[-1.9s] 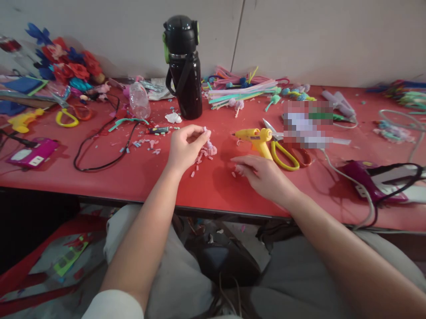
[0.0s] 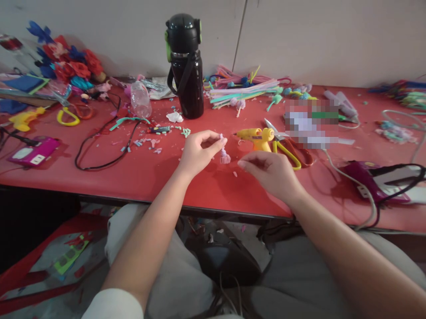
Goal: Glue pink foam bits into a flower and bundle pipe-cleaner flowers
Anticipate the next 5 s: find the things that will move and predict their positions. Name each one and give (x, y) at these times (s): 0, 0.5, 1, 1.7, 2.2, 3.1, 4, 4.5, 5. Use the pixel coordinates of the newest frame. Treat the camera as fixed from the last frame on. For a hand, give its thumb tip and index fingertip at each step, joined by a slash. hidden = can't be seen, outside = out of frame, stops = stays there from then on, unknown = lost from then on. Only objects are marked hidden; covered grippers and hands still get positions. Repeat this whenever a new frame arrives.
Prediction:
pink pipe-cleaner flower: (225, 156) (225, 157) (229, 161) (229, 160) (229, 157) (233, 154) stops
left hand: (228, 140)/(222, 144) (229, 141)/(224, 145) (234, 145)/(228, 150) stops

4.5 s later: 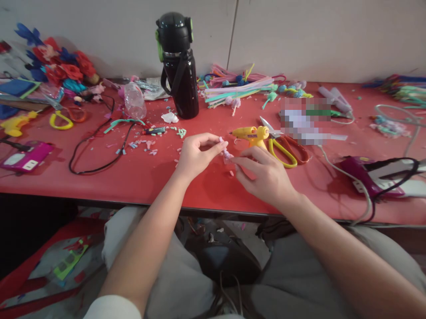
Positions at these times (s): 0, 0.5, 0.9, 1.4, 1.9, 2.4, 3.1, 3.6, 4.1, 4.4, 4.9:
pink pipe-cleaner flower: (227, 155) (228, 157) (228, 157) (226, 156) (219, 152) (218, 151) (218, 152) (218, 153) (218, 153) (207, 147) (207, 148)
yellow hot glue gun: (254, 136) (254, 136) (254, 136) (254, 136) (254, 136) (254, 136) (254, 136) (254, 136) (252, 136) (252, 141) (247, 149)
small pink foam bit: (232, 173) (232, 173) (232, 173) (232, 173) (231, 173) (239, 161) (239, 165) hidden hidden hidden hidden
left hand: (231, 143)/(224, 145) (231, 143)/(225, 145) (231, 144)/(226, 146) (227, 141)/(221, 144) (219, 137)/(213, 143) (218, 136)/(212, 143) (218, 135)/(212, 143) (219, 136)/(213, 144) (221, 137)/(214, 144) (208, 133)/(202, 140) (207, 134)/(203, 140)
right hand: (239, 165)/(229, 163) (237, 163)/(235, 162) (239, 163)/(232, 164) (242, 161)/(233, 161) (235, 171)/(233, 176) (244, 164)/(235, 163) (242, 167)/(237, 169) (280, 146)/(274, 145) (239, 149)/(252, 151) (241, 149)/(245, 156) (237, 158)/(233, 155)

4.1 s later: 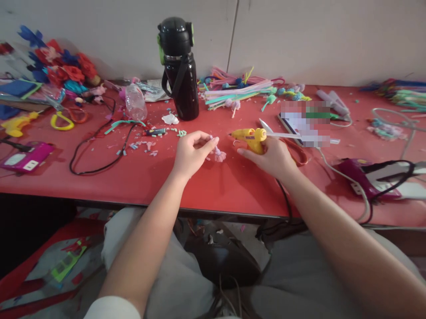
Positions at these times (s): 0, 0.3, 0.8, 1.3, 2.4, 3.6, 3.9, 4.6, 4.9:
pink pipe-cleaner flower: (218, 154) (208, 149) (208, 150) (208, 150) (204, 147) (209, 149) (211, 150) (216, 154) (221, 157)
yellow hot glue gun: (252, 138) (253, 143) (247, 151) (246, 151) (243, 152) (258, 142) stops
left hand: (222, 139)/(214, 146) (209, 135)/(203, 141) (208, 136)/(204, 141) (207, 136)/(203, 141) (201, 132)/(197, 137) (209, 134)/(203, 140) (210, 136)/(205, 141) (218, 139)/(212, 145) (224, 143)/(217, 148)
right hand: (240, 150)/(252, 153) (241, 151)/(245, 157) (237, 160)/(234, 156) (237, 160)/(233, 157) (236, 161)/(234, 160) (254, 176)/(246, 172) (240, 175)/(233, 170) (228, 165)/(232, 168) (231, 162)/(236, 168)

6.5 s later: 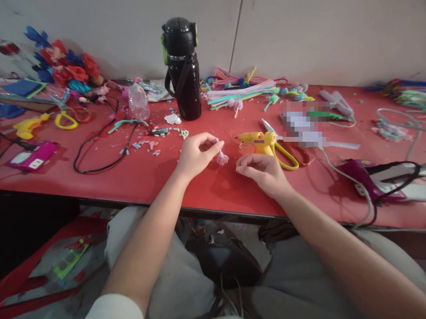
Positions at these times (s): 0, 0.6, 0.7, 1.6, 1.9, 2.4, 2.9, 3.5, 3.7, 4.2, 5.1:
small pink foam bit: (237, 168) (231, 160) (230, 160) (229, 161) hidden hidden hidden hidden hidden hidden hidden
left hand: (225, 143)/(219, 149) (228, 145)/(221, 151) (229, 145)/(221, 151) (230, 143)/(222, 150) (228, 140)/(220, 146) (232, 142)/(223, 147) (230, 145)/(223, 149) (233, 146)/(226, 151) (232, 145)/(225, 150) (229, 141)/(222, 146) (231, 147)/(227, 148)
right hand: (238, 168)/(244, 173) (232, 160)/(235, 167) (231, 160)/(234, 168) (228, 161)/(234, 170) (233, 156)/(238, 163) (230, 155)/(236, 164) (230, 157)/(237, 165) (230, 159)/(237, 165) (230, 159)/(237, 165) (231, 158)/(233, 157) (231, 159)/(232, 162)

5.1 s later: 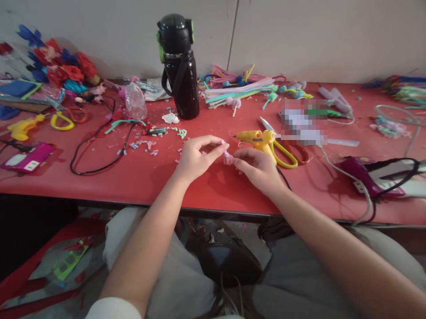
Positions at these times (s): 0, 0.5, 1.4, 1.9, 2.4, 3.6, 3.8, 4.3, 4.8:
pink pipe-cleaner flower: (228, 157) (221, 157) (202, 149) (207, 151) (208, 151) (198, 143) (192, 140) (192, 143) (186, 141)
yellow hot glue gun: (260, 139) (260, 139) (250, 145) (248, 157) (249, 157) (248, 156) (262, 140) stops
left hand: (229, 146)/(225, 148) (227, 140)/(219, 149) (205, 134)/(203, 129) (211, 136)/(206, 136) (211, 136)/(206, 136) (198, 127)/(194, 128) (189, 122)/(185, 123) (190, 127)/(187, 127) (183, 123)/(180, 125)
right hand: (230, 159)/(230, 161) (236, 154)/(239, 163) (241, 159)/(242, 160) (236, 166)/(241, 173) (236, 168)/(244, 174) (237, 164)/(239, 167) (248, 151)/(254, 151) (248, 183)/(262, 187) (203, 157)/(202, 159)

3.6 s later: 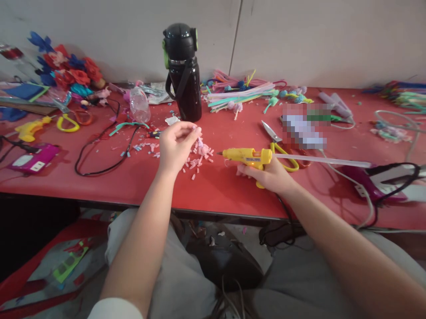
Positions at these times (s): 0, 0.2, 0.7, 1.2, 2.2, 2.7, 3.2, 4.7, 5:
pink pipe-cleaner flower: (200, 145) (195, 142) (195, 145) (189, 144) (220, 158) (224, 161) stops
yellow hot glue gun: (250, 159) (263, 144) stops
small pink foam bit: hidden hidden hidden (201, 154) (237, 166) (235, 164) (232, 164) (229, 167) hidden
left hand: (201, 130)/(197, 130) (192, 125)/(189, 126) (193, 129)/(190, 130) (186, 126)/(183, 128) (225, 140)/(218, 141) (230, 144)/(223, 144) (233, 147)/(226, 149) (233, 144)/(224, 147) (232, 142)/(221, 145)
right hand: (239, 167)/(241, 170) (250, 153)/(256, 154) (250, 185)/(264, 189) (205, 160)/(204, 162) (239, 166)/(240, 169) (238, 164)/(236, 166) (238, 164)/(236, 167) (235, 169)/(225, 172) (238, 169)/(227, 170)

